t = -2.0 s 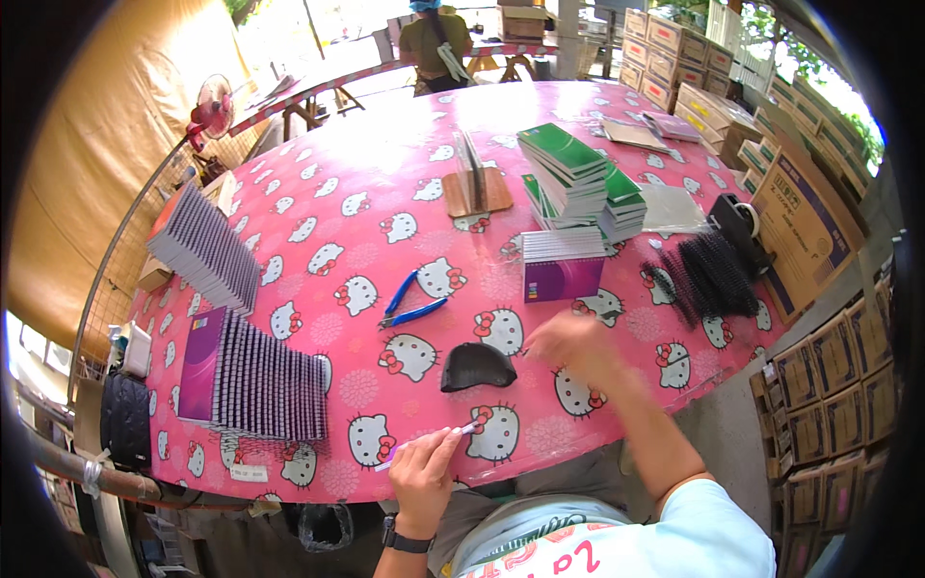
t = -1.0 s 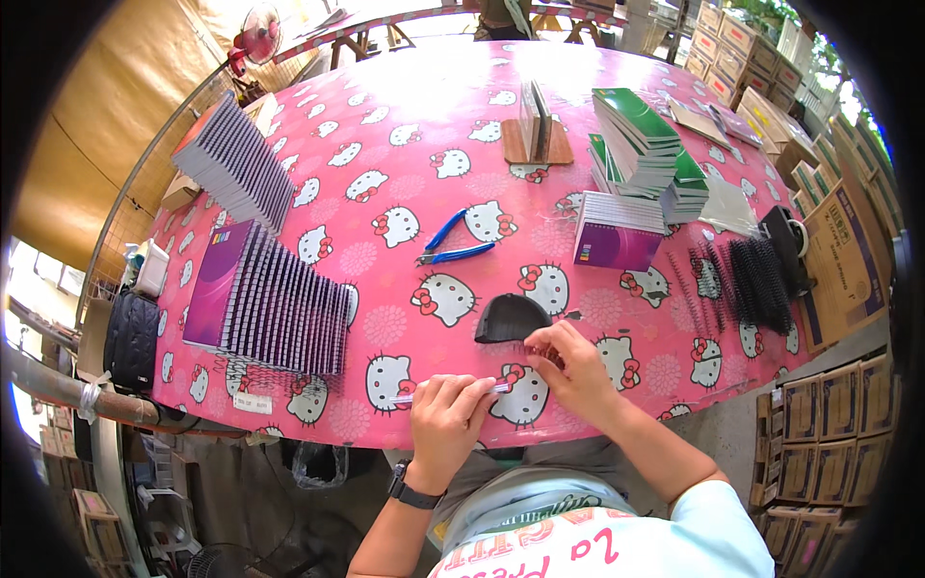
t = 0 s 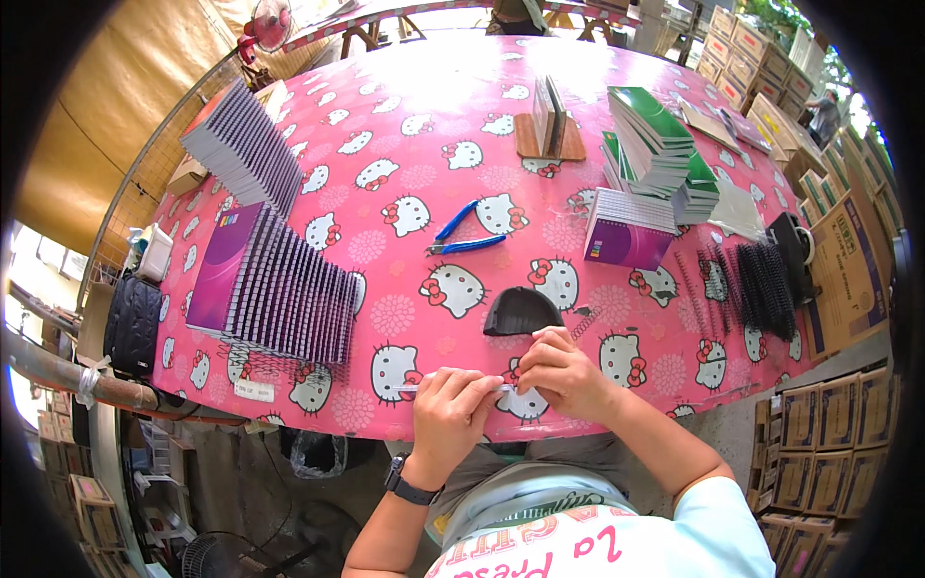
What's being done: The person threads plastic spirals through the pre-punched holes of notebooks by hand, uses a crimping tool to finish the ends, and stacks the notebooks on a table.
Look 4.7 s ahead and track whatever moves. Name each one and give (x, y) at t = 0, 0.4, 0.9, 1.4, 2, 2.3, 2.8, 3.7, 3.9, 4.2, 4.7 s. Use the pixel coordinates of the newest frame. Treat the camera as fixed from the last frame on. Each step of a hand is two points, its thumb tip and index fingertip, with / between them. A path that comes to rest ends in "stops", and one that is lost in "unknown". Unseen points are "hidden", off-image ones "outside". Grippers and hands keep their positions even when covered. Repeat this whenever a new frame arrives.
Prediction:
purple notebook: (454, 387) (456, 393) (457, 392) (458, 391) (461, 398) (457, 407) (446, 397) (460, 388) (457, 389) (453, 393) (288, 387)
black curved rubber pad: (522, 312) (515, 315) (526, 338) (540, 366) (519, 370) (500, 371) (479, 379) (495, 331) stops
black plastic spiral coil: (556, 390) (555, 402) (556, 406) (557, 414) (506, 410) (460, 419) (438, 399) (470, 384) (468, 388) (463, 393) (370, 347)
left hand: (496, 393)/(497, 380) (507, 405)/(510, 384) (516, 408)/(509, 392) (492, 407)/(476, 389) (480, 416)/(465, 380) (454, 413)/(421, 375) (455, 402)/(437, 391) (463, 391)/(444, 383) (462, 394)/(444, 385) (456, 396)/(438, 387) (279, 344)/(210, 291)
right hand: (529, 384)/(516, 381) (521, 350)/(506, 330) (554, 385)/(497, 327) (561, 396)/(529, 368) (521, 399)/(515, 364) (507, 410)/(498, 372) (491, 399)/(474, 366) (456, 396)/(450, 372) (454, 399)/(455, 376) (449, 401)/(450, 382) (267, 357)/(243, 317)

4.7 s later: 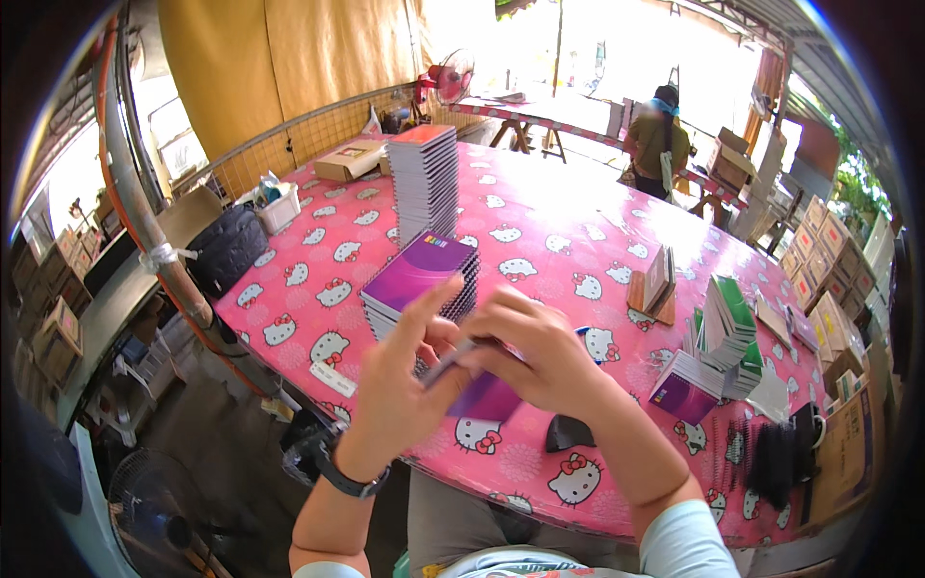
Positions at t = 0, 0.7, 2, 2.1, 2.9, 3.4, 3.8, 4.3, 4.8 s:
purple notebook: (477, 384) (413, 272) stops
purple notebook: (682, 397) (673, 396) (513, 464) (514, 464) (511, 466) (517, 472) (515, 476) (510, 480) (509, 468)
black curved rubber pad: (569, 432) (569, 432) (569, 432) (569, 432) (569, 432) (560, 446) (559, 463) (587, 451) (565, 464)
black plastic spiral coil: (514, 390) (449, 288) stops
black plastic spiral coil: hidden hidden (645, 438) (607, 471) (593, 488) (594, 500) (581, 511) (583, 506) (559, 493)
left hand: (474, 353)/(443, 286) (430, 311)/(404, 279) (541, 476)/(552, 461) (546, 477)/(553, 464) (554, 486)/(560, 471) (559, 496)/(563, 476) (521, 489)/(523, 472) (522, 497)/(516, 481) (524, 476)/(505, 440)
right hand: (466, 356)/(464, 320) (693, 403)/(698, 385) (650, 451)/(647, 434) (602, 471)/(598, 456) (579, 479)/(570, 457) (570, 468)/(564, 427) (571, 499)/(543, 442) (592, 496)/(574, 463) (570, 492)/(556, 465)

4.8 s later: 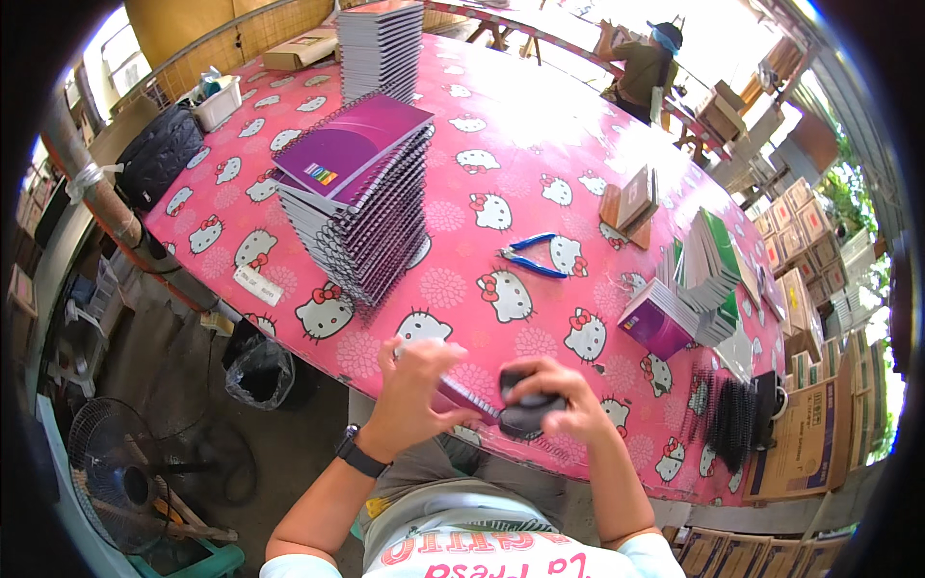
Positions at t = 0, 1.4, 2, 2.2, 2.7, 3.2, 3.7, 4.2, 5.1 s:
purple notebook: (460, 394) (491, 398) (496, 408) (486, 403) (416, 245) (354, 146) (352, 144) (358, 136) (358, 136)
purple notebook: (653, 328) (653, 328) (653, 328) (653, 328) (653, 328) (653, 328) (653, 328) (654, 330) (626, 328)
black curved rubber pad: (529, 405) (499, 349) stops
black plastic spiral coil: (517, 432) (495, 395) (510, 408) (499, 404) (509, 264) (381, 171) (374, 173) (393, 154) (393, 154)
left hand: (477, 405)/(456, 362) (495, 403)/(487, 380) (486, 403)/(485, 390) (484, 405)/(478, 387) (397, 298)/(342, 209) (280, 129)/(306, 135) (269, 126)/(300, 128) (221, 335)/(273, 318) (535, 407)/(547, 386)
right hand: (531, 434)/(515, 396) (477, 416)/(490, 370) (472, 413)/(498, 391) (476, 412)/(490, 389) (480, 139)/(477, 124) (415, 101)/(411, 111) (422, 105)/(421, 89) (663, 321)/(671, 311) (632, 346)/(635, 339)

